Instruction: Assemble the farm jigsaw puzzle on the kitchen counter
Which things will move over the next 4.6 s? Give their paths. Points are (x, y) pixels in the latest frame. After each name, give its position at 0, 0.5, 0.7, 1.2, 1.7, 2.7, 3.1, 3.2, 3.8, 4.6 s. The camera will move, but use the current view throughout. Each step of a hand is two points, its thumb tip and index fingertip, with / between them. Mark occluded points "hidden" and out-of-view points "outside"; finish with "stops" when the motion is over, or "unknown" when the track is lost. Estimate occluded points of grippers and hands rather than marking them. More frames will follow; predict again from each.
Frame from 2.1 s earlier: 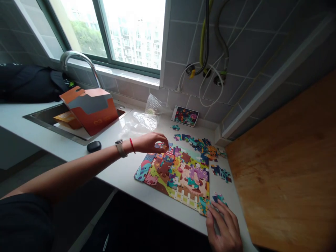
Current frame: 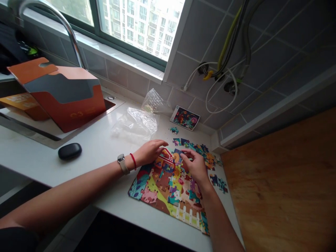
navy and orange puzzle piece: (178, 155) (172, 154) (173, 155) (171, 155) (171, 153) (173, 153) (173, 153) (173, 153) (173, 153) hidden
blue and green puzzle piece: hidden hidden hidden hidden hidden (209, 157) (204, 159) (203, 158) (198, 161) (197, 163)
left hand: (164, 149)/(168, 147) (168, 156)/(170, 157) (169, 157)/(170, 155) (168, 157)/(171, 153) (168, 159)/(171, 149) (169, 161)/(172, 151) (167, 161)/(171, 153) (168, 161)/(171, 152) (169, 162)/(173, 157) (185, 159)/(191, 158)
right hand: (180, 153)/(179, 150) (173, 159)/(172, 152) (176, 159)/(175, 154) (173, 159)/(170, 153) (173, 157)/(171, 153) (206, 156)/(205, 151) (200, 160)/(200, 153) (200, 161)/(201, 155) (197, 159)/(194, 156) (204, 159)/(202, 159)

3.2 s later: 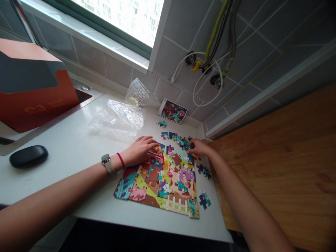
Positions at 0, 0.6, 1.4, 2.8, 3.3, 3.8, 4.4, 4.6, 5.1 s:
blue and green puzzle piece: (191, 150) (186, 154) (186, 155) (175, 155) stops
blue patterned puzzle piece: hidden hidden (194, 141) (194, 141) (194, 141) (194, 141) (193, 139) (195, 140) (187, 151)
purple puzzle piece: (170, 150) (170, 150) hidden hidden hidden (172, 136) (168, 134) stops
brown puzzle piece: (177, 159) (177, 159) (177, 159) (180, 159) (178, 151) hidden hidden hidden hidden
left hand: (157, 156)/(160, 147) (158, 157)/(162, 152) (174, 153)/(180, 151) (178, 164)/(183, 155) (176, 152)/(179, 152) (177, 154)/(179, 153) (170, 157)/(175, 153) (171, 158)/(177, 151) (171, 158)/(176, 149)
right hand: (188, 153)/(189, 147) (185, 152)/(183, 149) (192, 151)/(190, 152) (201, 149)/(203, 145) (204, 149)/(201, 145) (186, 149)/(187, 143) (191, 143)/(191, 139) (194, 145)/(192, 137) (188, 153)/(189, 147)

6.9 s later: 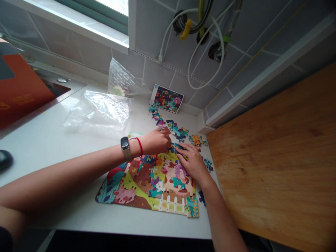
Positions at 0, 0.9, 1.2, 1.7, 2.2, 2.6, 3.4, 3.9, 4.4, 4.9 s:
blue and green puzzle piece: hidden (169, 147) (169, 147) (169, 147) (169, 147) (175, 148) (177, 149) stops
blue patterned puzzle piece: (176, 148) (177, 148) (178, 149) (178, 149) (178, 149) (183, 150) (186, 151) stops
left hand: (167, 150)/(168, 148) (184, 188)/(181, 189) (174, 178)/(172, 159) (168, 171)/(170, 154) (162, 154)/(171, 137) (169, 150)/(175, 142) (174, 152)/(178, 145) (175, 151)/(180, 145) (175, 151)/(180, 151) (174, 150)/(179, 145)
right hand: (178, 153)/(174, 149) (164, 167)/(152, 163) (116, 201)/(119, 163) (126, 187)/(119, 162) (198, 146)/(193, 142) (180, 154)/(181, 142) (187, 156)/(186, 145) (189, 156)/(186, 144) (193, 150)/(188, 147) (189, 156)/(187, 146)

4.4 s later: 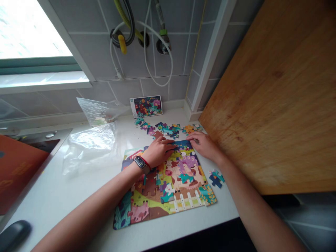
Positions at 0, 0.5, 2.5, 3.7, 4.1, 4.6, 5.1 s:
blue and green puzzle piece: (176, 146) (175, 146) (170, 147) stops
right hand: (189, 141)/(183, 141) (188, 148)/(182, 140) (181, 141)/(182, 142) (191, 132)/(191, 133) (196, 130)/(194, 129) (213, 122)/(211, 138) (202, 131)/(195, 133)

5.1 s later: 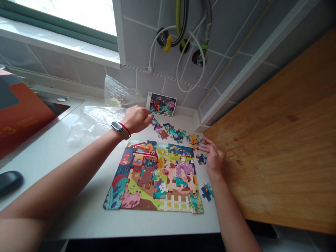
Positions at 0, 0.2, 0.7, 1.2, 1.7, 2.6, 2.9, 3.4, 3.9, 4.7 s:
purple puzzle piece: (158, 128) (158, 128) (158, 128) (156, 128) (168, 126) (194, 178) (194, 180) (193, 181) stops
left hand: (150, 115)/(149, 123) (152, 114)/(151, 120) (156, 135)/(158, 129) (156, 134)/(158, 125) (166, 128)/(162, 129) (178, 188)/(184, 178) (178, 186)/(185, 178) (179, 185)/(182, 177) stops
right hand: (208, 144)/(201, 144) (209, 143)/(202, 144) (201, 140)/(193, 148) (200, 140)/(192, 149) (196, 142)/(191, 145) (196, 172)/(194, 170) (196, 176)/(194, 173) (193, 186)/(189, 179) (194, 188)/(189, 182) (195, 189)/(187, 179)

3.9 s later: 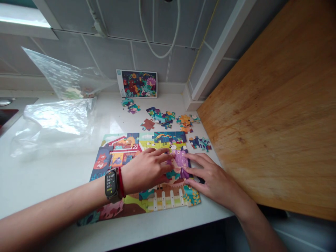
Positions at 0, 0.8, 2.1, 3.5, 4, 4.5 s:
purple puzzle piece: (184, 173) (185, 173) (185, 168) (186, 163) stops
left hand: (170, 179)/(173, 168) (169, 177)/(174, 169) (162, 169)/(168, 147) (165, 169)/(170, 145) stops
right hand: (187, 179)/(181, 173) (190, 179)/(179, 169) (175, 175)/(170, 151) (175, 168)/(171, 151) (183, 168)/(181, 145) (181, 167)/(178, 148)

